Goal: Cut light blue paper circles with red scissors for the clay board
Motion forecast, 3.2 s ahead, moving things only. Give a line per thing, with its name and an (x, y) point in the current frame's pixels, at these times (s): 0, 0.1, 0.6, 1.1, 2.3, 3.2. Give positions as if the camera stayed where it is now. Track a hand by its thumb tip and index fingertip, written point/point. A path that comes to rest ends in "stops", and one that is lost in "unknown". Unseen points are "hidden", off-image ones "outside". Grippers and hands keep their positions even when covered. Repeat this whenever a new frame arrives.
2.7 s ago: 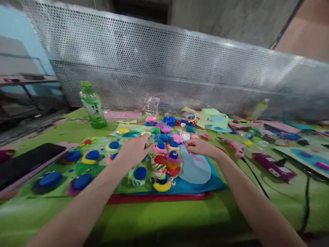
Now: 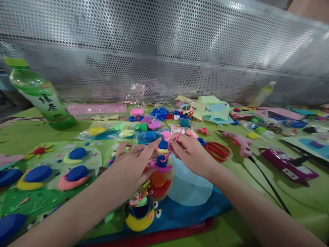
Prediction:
pink plastic sculpting knife: (174, 144) (174, 144) (177, 151) (175, 159) (190, 154) (190, 169)
tiny pink and blue clay snail: hidden hidden hidden hidden (163, 167) (159, 161)
left hand: (153, 165)/(159, 140) (153, 163)/(157, 138) (151, 160)/(149, 135) (151, 160)/(151, 136) (166, 173)/(155, 140) (155, 168)/(143, 126)
right hand: (171, 142)/(176, 153) (173, 141)/(177, 152) (169, 152)/(168, 154) (174, 161)/(167, 160) (168, 173)/(176, 159) (210, 176)/(187, 179)

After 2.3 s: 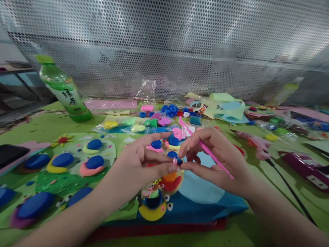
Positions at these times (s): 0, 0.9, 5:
pink plastic sculpting knife: (207, 150) (207, 164) hidden
tiny pink and blue clay snail: (177, 161) (174, 155) (177, 158)
left hand: (180, 167)/(168, 135) (171, 161)/(158, 120) (173, 160)/(172, 162)
right hand: (183, 167)/(192, 154) (233, 172)/(210, 172) unknown

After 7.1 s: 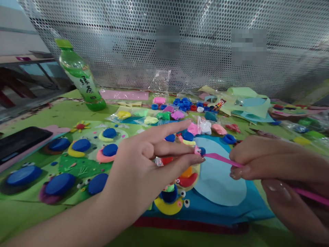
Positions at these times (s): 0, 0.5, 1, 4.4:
left hand: (196, 153)/(196, 155) (199, 152)/(197, 153) (201, 154)/(198, 144) (187, 164)/(183, 130)
right hand: (271, 180)/(242, 186) (251, 177)/(242, 183) (258, 174)/(246, 178) unknown

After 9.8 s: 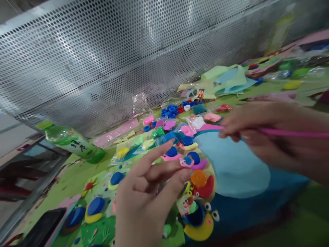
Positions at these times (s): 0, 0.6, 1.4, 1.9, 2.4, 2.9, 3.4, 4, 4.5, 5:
pink plastic sculpting knife: (262, 131) (211, 153) stops
tiny pink and blue clay snail: (187, 161) (165, 146) (185, 152) (192, 149) (192, 152) (191, 154) (194, 161) (191, 161) (199, 168) (196, 166)
pink hot glue gun: (272, 99) (272, 99) (272, 99) (272, 99) (272, 99) (272, 99) (272, 99) (272, 99) (272, 99) (266, 95)
left hand: (189, 169)/(172, 145) (164, 145)/(168, 137) (182, 156)/(182, 139) (181, 162)/(171, 135) (184, 166)/(171, 136) (187, 167)/(172, 135) (197, 171)/(178, 137) (189, 165)/(176, 140) (201, 175)/(183, 144) (193, 166)/(194, 161)
right hand: (233, 134)/(220, 135) (211, 126)/(193, 129) (198, 167)/(190, 157) (197, 152)/(195, 149) (195, 157)/(192, 146) (199, 158)/(190, 141) (201, 166)/(187, 146) (231, 94)/(234, 92) (254, 96)/(267, 95) unknown

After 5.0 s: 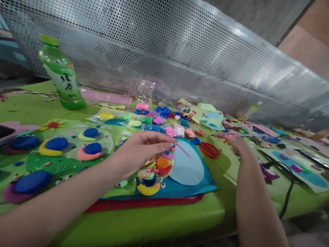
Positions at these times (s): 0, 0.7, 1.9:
tiny pink and blue clay snail: (174, 145) (170, 135) (165, 132)
pink hot glue gun: (225, 139) (217, 117) (212, 133)
left hand: (173, 144)/(174, 143) (165, 137)/(169, 130) (161, 131)/(165, 127)

